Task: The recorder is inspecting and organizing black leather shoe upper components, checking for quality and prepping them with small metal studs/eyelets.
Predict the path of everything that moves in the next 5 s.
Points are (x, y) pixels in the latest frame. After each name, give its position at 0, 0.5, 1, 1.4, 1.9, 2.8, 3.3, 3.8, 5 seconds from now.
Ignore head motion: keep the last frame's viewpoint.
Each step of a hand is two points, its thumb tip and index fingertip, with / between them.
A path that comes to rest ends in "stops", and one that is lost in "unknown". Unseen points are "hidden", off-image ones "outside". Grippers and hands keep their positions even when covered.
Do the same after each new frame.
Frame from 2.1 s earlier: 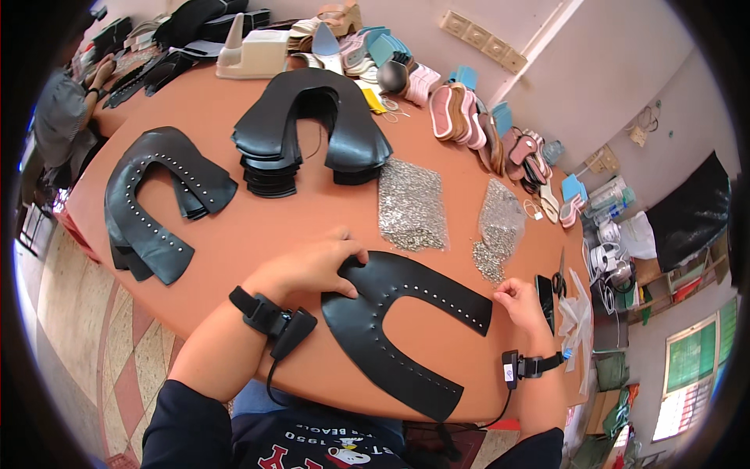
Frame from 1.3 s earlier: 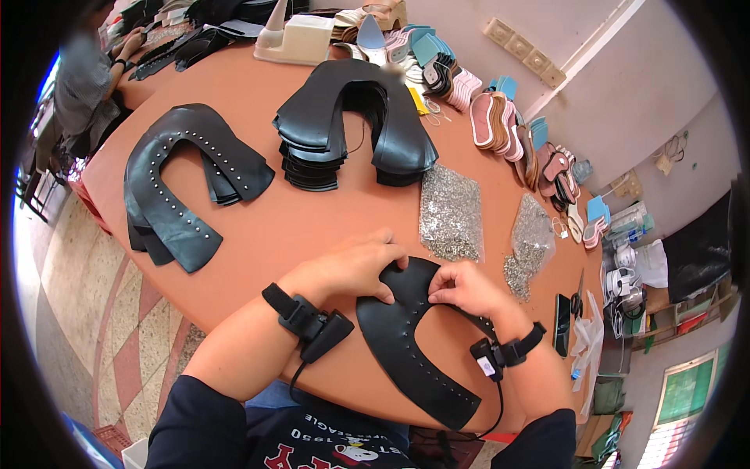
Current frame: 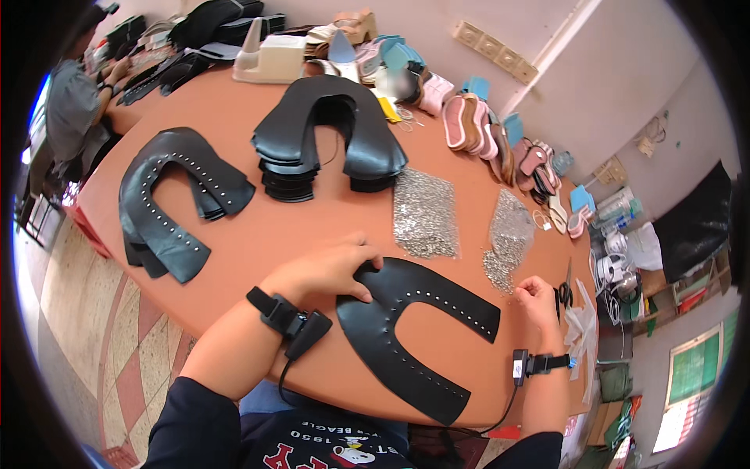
right hand: (513, 293)/(514, 291) (404, 304)/(406, 300) (404, 307)/(406, 296) (465, 280)/(465, 276) (514, 300)/(516, 298) (394, 311)/(400, 302) (458, 286)/(458, 284) (504, 301)/(506, 300) (391, 321)/(391, 318)

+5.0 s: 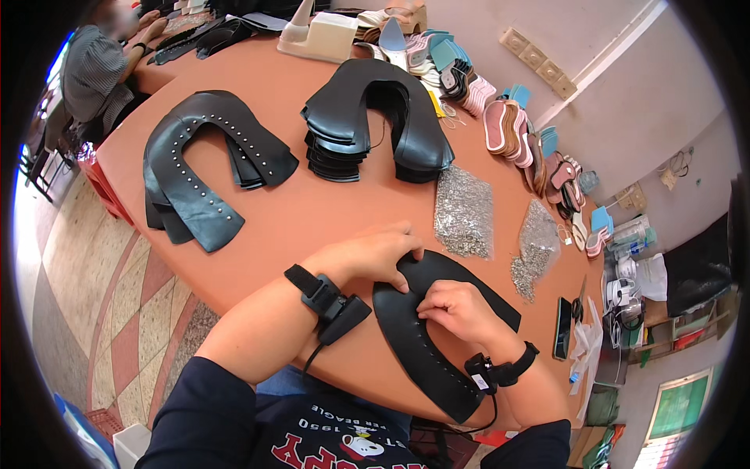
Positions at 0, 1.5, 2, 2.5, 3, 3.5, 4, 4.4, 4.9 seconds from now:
right hand: (425, 315)/(425, 311) (530, 293)/(530, 293) (435, 324)/(437, 322) (420, 323)/(424, 319) (484, 294)/(483, 292) (515, 288)/(516, 287) (427, 335)/(431, 332) (419, 332)/(427, 327) (508, 288)/(510, 286)

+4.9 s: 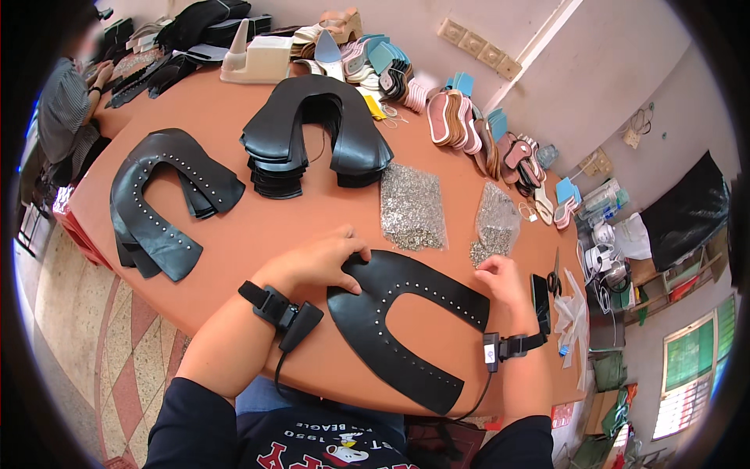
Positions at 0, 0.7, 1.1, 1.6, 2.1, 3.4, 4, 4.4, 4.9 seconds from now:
right hand: (469, 272)/(471, 270) (431, 311)/(429, 308) (392, 341)/(391, 338) (434, 297)/(434, 292) (480, 270)/(481, 269) (397, 349)/(402, 343) (458, 277)/(463, 273) (431, 327)/(431, 324) (406, 357)/(407, 352)

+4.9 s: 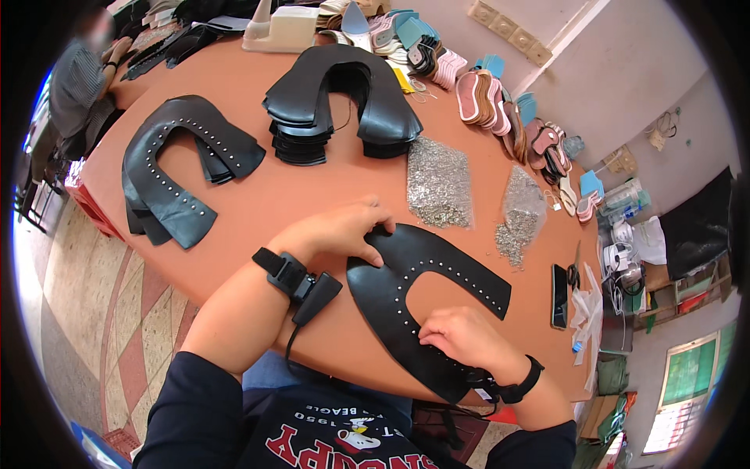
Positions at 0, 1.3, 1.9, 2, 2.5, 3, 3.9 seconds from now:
right hand: (424, 341)/(426, 335) (436, 349)/(436, 345) (432, 350)/(431, 347) (430, 351)/(431, 347) (430, 350)/(434, 342) (492, 258)/(495, 256) (440, 356)/(437, 353)

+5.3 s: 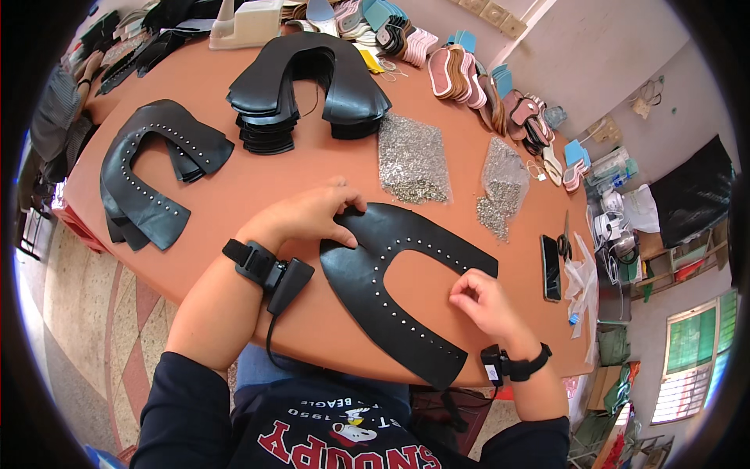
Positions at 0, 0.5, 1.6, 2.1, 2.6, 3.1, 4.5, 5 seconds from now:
black U-shaped leather shoe upper with studs: (363, 260) (363, 260) (363, 262) (365, 260) (362, 264) (363, 266) (348, 242) (349, 244)
left hand: (351, 247)/(360, 211) (350, 247)/(360, 211) (352, 248)/(360, 212) (353, 245)/(362, 209) (356, 242)/(364, 205) (356, 235)/(365, 206) (343, 201)/(345, 189) (344, 200)/(345, 188)
right hand: (452, 303)/(455, 301) (435, 346)/(440, 343) (437, 347)/(441, 344) (434, 346)/(439, 338) (485, 257)/(485, 255) (479, 246)/(482, 244) (462, 306)/(468, 302) (491, 253)/(491, 253)

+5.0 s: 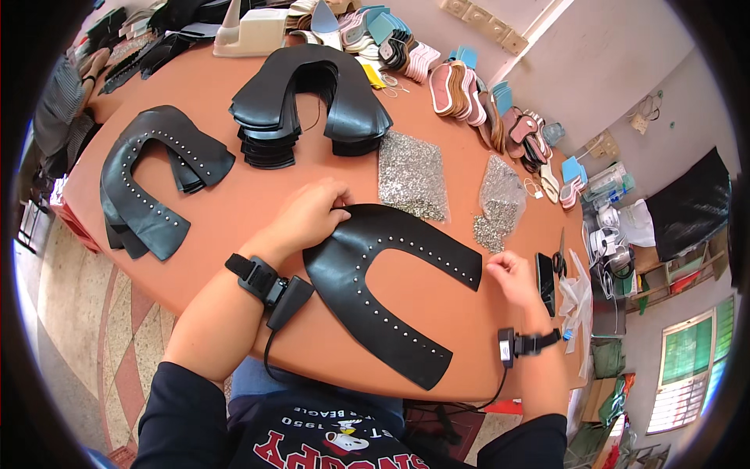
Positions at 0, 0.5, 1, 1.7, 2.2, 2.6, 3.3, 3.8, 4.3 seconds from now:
black U-shaped leather shoe upper with studs: (347, 260) (347, 259) (353, 259) (348, 260) (376, 249) (388, 238) (373, 249) (343, 260) (342, 258)
left hand: (343, 216)/(344, 205) (343, 214)/(344, 202) (353, 213)/(352, 201) (347, 214)/(347, 201) (364, 212)/(367, 207) (368, 204)/(371, 200) (366, 211)/(372, 206) (339, 219)/(340, 207) (336, 215)/(334, 204)
right hand: (487, 270)/(487, 270) (431, 350)/(429, 346) (437, 346)/(436, 343) (431, 346)/(435, 341) (445, 340)/(445, 338) (445, 334)/(449, 331) (443, 341)/(448, 337) (503, 269)/(505, 268) (473, 309)/(472, 307)

